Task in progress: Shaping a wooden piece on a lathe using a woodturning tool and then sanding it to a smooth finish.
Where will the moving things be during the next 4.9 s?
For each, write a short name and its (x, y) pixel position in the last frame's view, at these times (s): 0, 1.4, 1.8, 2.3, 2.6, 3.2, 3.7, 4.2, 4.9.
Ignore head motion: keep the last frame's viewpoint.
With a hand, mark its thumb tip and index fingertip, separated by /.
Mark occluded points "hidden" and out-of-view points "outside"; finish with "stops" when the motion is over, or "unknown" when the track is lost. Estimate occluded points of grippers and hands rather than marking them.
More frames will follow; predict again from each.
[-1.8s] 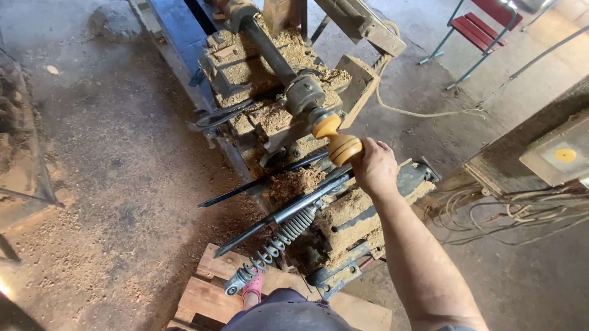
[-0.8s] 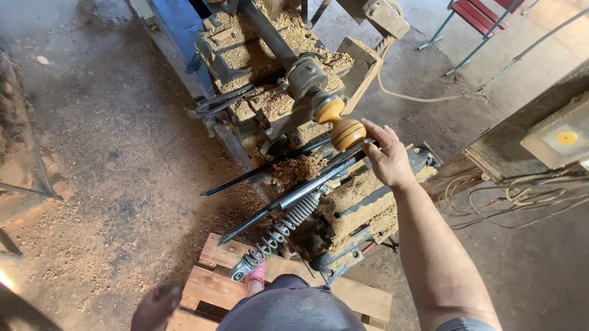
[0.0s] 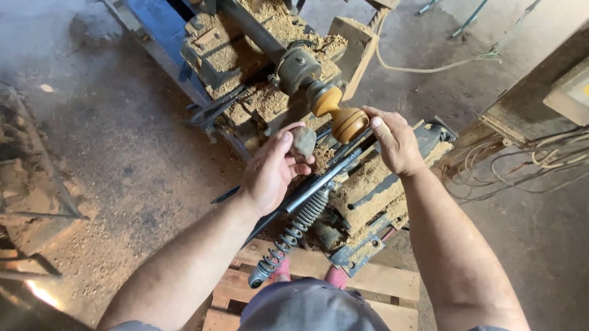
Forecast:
small gray-brown polishing lump: (303, 142) (361, 145) (360, 147) (359, 141) (356, 133) (346, 131) (333, 127) (325, 124) (342, 129)
left hand: (290, 137)/(302, 126) (369, 158)/(350, 135) (363, 154)/(354, 135) (358, 150)/(351, 131) (353, 144)/(344, 124) (361, 139)/(337, 124) (341, 128)/(323, 127) (338, 123)/(323, 127) (353, 139)/(332, 124)
right hand: (374, 118)/(363, 106) (375, 156)/(371, 139) (375, 154)/(371, 143) (370, 153)/(369, 138) (368, 147)/(368, 132) (369, 144)/(366, 138) (383, 101)/(378, 100) stops

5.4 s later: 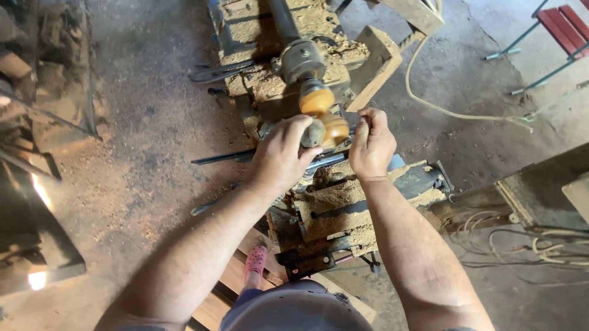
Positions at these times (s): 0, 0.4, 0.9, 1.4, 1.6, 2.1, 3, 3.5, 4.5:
small gray-brown polishing lump: (314, 133) (322, 144) (324, 146) (308, 121) (305, 119) (294, 107) (293, 113) stops
left hand: (318, 148)/(311, 122) (323, 155)/(322, 137) (326, 159)/(324, 140) (319, 133)/(303, 119) (317, 123)/(299, 114) (305, 116)/(284, 100) (308, 116)/(288, 111) (308, 119)/(289, 115) (307, 108)/(294, 115)

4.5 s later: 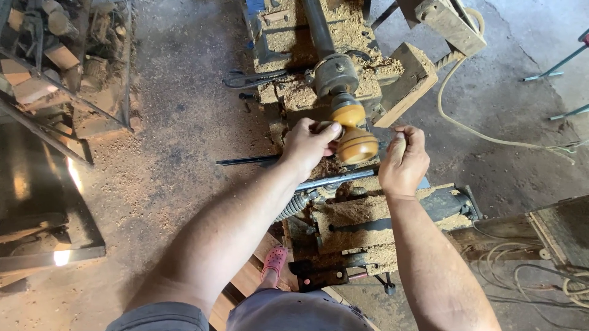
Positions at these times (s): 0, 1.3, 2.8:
left hand: (339, 122)/(324, 128) (337, 125)/(322, 128) (135, 219)/(129, 220)
right hand: (405, 135)/(396, 131) (401, 135)/(394, 131) (245, 177)/(260, 180)

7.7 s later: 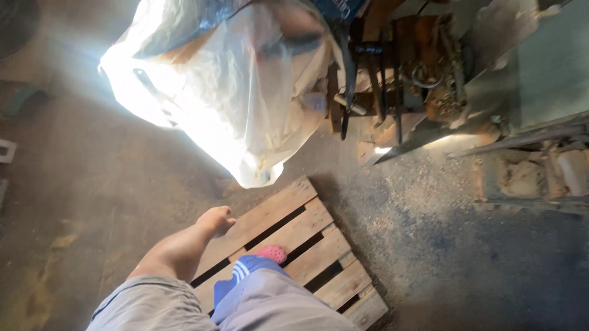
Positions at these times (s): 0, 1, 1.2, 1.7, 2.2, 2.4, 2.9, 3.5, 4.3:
left hand: (236, 220)/(230, 212) (277, 213)/(274, 207) (288, 223)/(286, 218) unknown

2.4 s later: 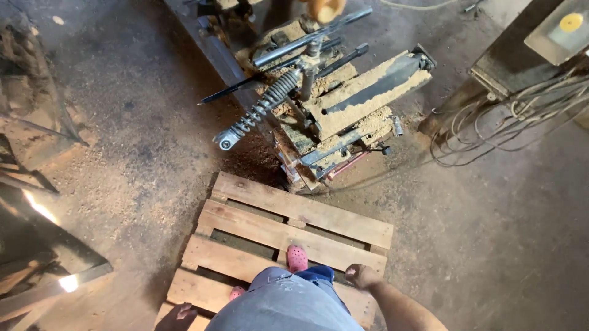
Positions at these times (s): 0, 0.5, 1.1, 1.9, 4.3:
left hand: (198, 308)/(192, 308) (201, 316)/(194, 318) outside outside unknown
right hand: (345, 275)/(346, 275) (342, 264)/(348, 259) (295, 277)/(300, 271) (235, 291)/(243, 282) unknown

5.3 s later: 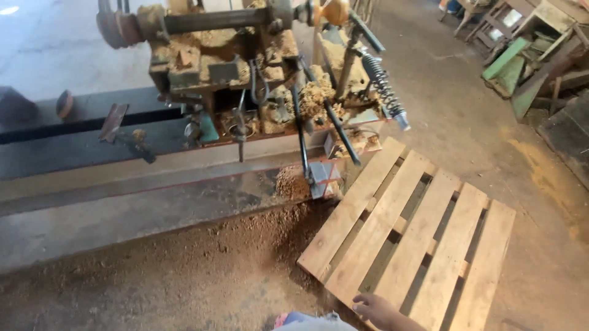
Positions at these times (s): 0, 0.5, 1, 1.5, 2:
right hand: (356, 307)/(355, 303) (376, 210)/(373, 207) (341, 160)/(347, 160) (335, 191)/(340, 188) (368, 316)/(365, 322)

